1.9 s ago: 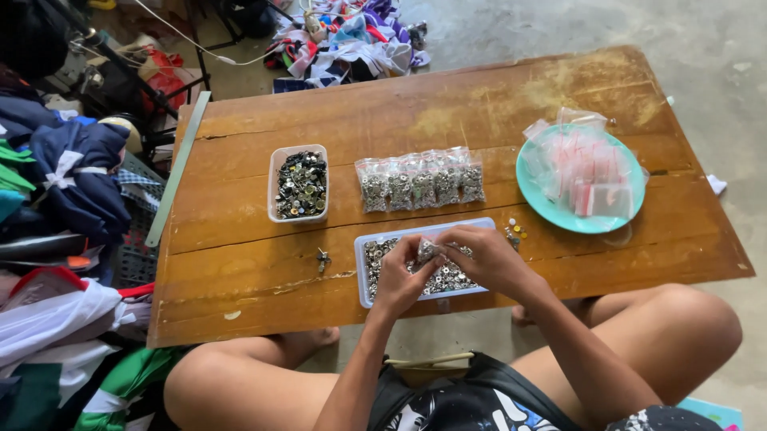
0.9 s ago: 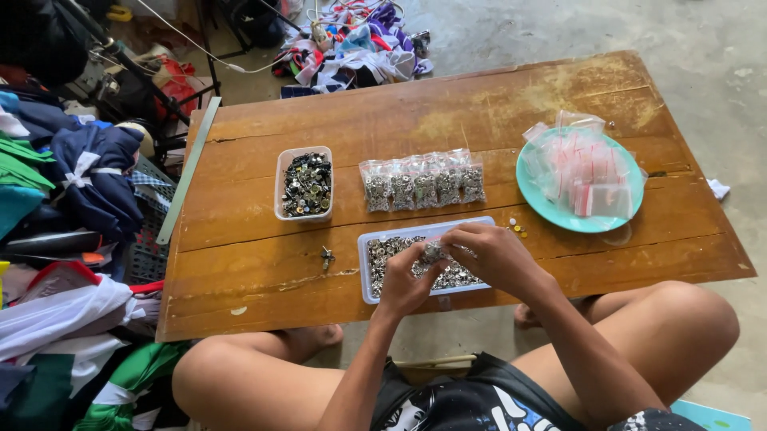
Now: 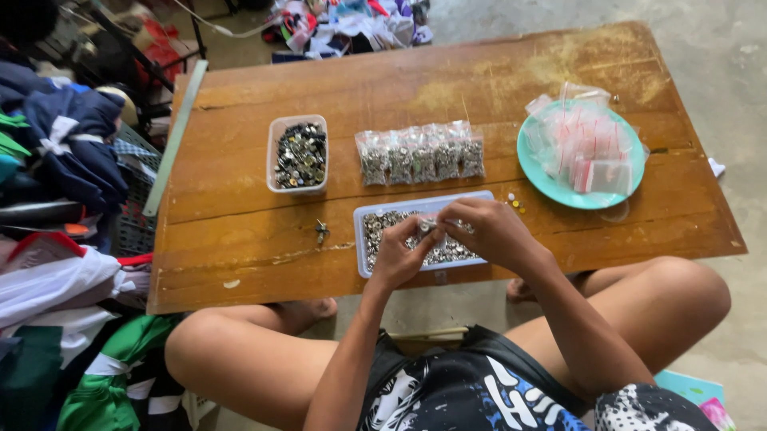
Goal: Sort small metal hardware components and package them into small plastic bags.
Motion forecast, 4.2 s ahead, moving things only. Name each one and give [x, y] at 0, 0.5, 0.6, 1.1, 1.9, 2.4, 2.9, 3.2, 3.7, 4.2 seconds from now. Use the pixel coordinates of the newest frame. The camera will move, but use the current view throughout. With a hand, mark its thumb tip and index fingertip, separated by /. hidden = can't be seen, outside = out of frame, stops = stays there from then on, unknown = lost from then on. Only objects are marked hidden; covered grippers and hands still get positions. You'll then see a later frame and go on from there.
left hand: [447, 232]/[434, 237] [447, 232]/[417, 212] [435, 225]/[415, 214] [436, 224]/[423, 204] [446, 247]/[432, 228] [447, 248]/[433, 229] [448, 247]/[435, 226] [449, 246]/[435, 225] [449, 247]/[435, 226] [442, 238]/[431, 223]
right hand: [446, 226]/[444, 224] [448, 216]/[440, 203] [460, 215]/[449, 191] [438, 253]/[429, 238] [454, 244]/[449, 244] [457, 239]/[449, 238] [455, 218]/[446, 206] [456, 227]/[435, 218] [453, 222]/[433, 223] [441, 233]/[433, 228]

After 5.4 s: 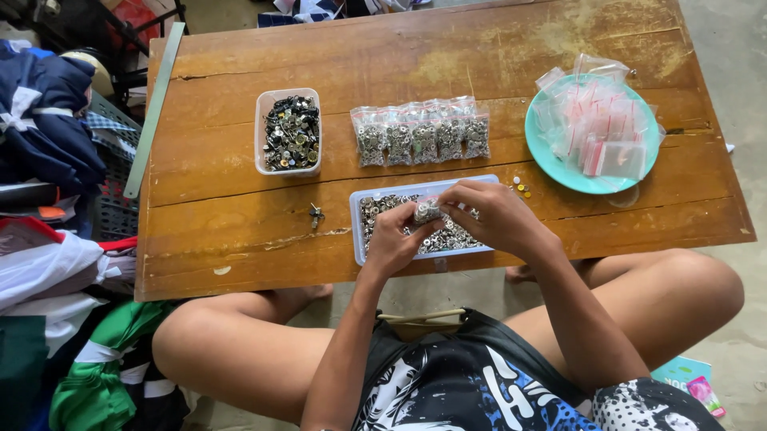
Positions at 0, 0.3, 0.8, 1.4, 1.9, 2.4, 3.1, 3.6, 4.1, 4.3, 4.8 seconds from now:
left hand: [445, 224]/[431, 220] [443, 220]/[437, 214] [438, 224]/[439, 213] [444, 220]/[437, 214] [441, 219]/[438, 210] [445, 223]/[427, 190] [436, 212]/[418, 202] [438, 213]/[422, 202] [440, 215]/[428, 203] stops
right hand: [449, 209]/[439, 208] [449, 211]/[438, 208] [448, 213]/[436, 204] [449, 209]/[437, 201] [448, 210]/[433, 204] [436, 210]/[427, 208] [429, 230]/[430, 228] [441, 220]/[436, 217] [443, 206]/[436, 196] [440, 205]/[434, 195] [446, 195]/[443, 184]

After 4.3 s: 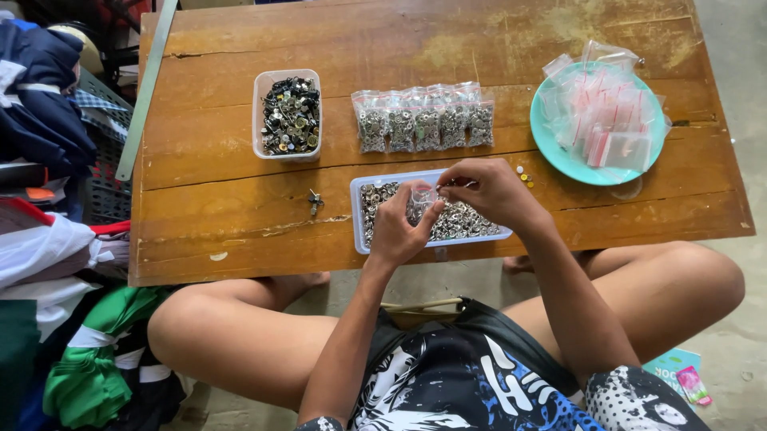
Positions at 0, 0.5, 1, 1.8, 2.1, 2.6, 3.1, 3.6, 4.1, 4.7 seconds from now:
right hand: [443, 193]/[438, 183] [450, 183]/[447, 171] [447, 182]/[445, 170] [455, 193]/[436, 191] [450, 193]/[429, 195] [433, 211]/[427, 199] [447, 199]/[436, 198] [461, 183]/[450, 174] [437, 220]/[434, 214] [457, 183]/[444, 171]

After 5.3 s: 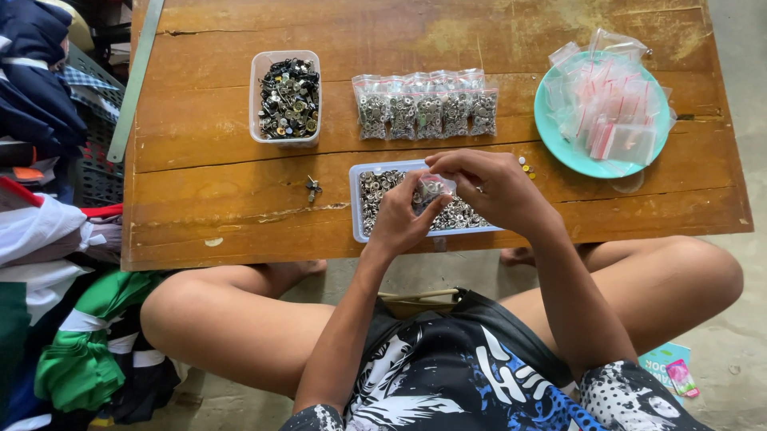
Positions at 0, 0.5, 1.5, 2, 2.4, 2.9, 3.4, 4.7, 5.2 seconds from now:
small zip bag of silver metal fasteners: [431, 192] [422, 187] [425, 190] [426, 191] [430, 189] [417, 190] [415, 190] [436, 196] [431, 196]
left hand: [451, 200]/[438, 177] [441, 191]/[433, 173] [443, 201]/[439, 182] [436, 193]/[441, 183] [442, 202]/[436, 181] [442, 193]/[427, 175] [438, 189]/[422, 173] [454, 208]/[444, 189] [450, 206]/[437, 190]
right hand: [455, 173]/[434, 168] [449, 182]/[432, 172] [442, 191]/[433, 181] [444, 192]/[443, 188] [445, 187]/[438, 176] [452, 211]/[448, 196] [450, 208]/[445, 205] [453, 184]/[439, 183] [449, 185]/[431, 176]

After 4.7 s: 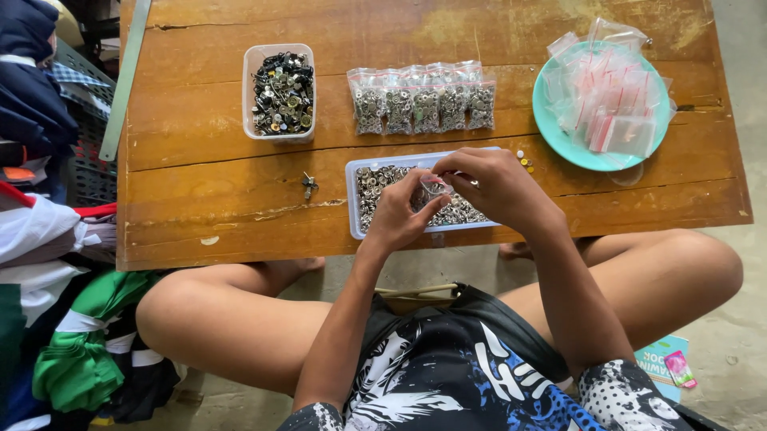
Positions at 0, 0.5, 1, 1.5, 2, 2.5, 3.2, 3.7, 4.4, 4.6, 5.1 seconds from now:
small zip bag of silver metal fasteners: [431, 189] [426, 190] [418, 190] [425, 189] [428, 183] [500, 115] [486, 119] [485, 120] [491, 117] stops
left hand: [450, 202]/[439, 183] [446, 200]/[433, 183] [441, 194]/[434, 182] [433, 186]/[437, 177] [438, 190]/[435, 179] [443, 191]/[434, 164] [442, 193]/[438, 173] [440, 193]/[438, 175] [444, 192]/[444, 176] [446, 192]/[446, 176] [441, 186]/[441, 176]
right hand: [449, 178]/[434, 177] [445, 178]/[426, 170] [433, 192]/[424, 185] [441, 184]/[438, 179] [445, 180]/[443, 178] [515, 107]/[504, 101] [500, 104]/[494, 103] [502, 103]/[496, 87] [461, 373]/[410, 331] [439, 387]/[404, 353] [403, 299]/[401, 290]

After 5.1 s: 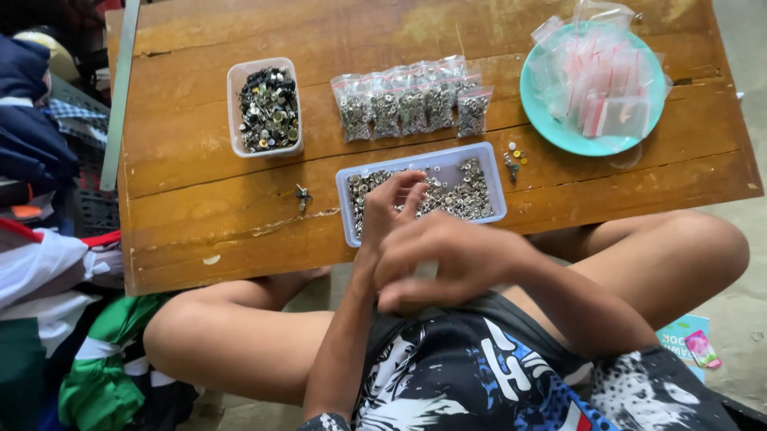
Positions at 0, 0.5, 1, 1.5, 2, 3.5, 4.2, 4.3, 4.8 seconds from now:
empty clear zip bag with red strip: [624, 117] [624, 117] [613, 114] [616, 132] [514, 134] [393, 195] [389, 201] [389, 199] [393, 211]
left hand: [426, 186]/[426, 176] [378, 174]/[386, 169] [384, 171]/[386, 164] [396, 193]/[397, 186] [411, 198]/[410, 186] [405, 191]/[407, 184] [396, 193]/[405, 188] [399, 193]/[403, 184] [412, 215]/[414, 174]
right hand: [381, 309]/[379, 300] [462, 169]/[460, 165] [613, 105]/[606, 91] [612, 112]/[612, 99] [527, 122]/[519, 114] [416, 193]/[400, 187] [413, 205]/[392, 196] [412, 204]/[391, 194] [417, 213]/[398, 204]

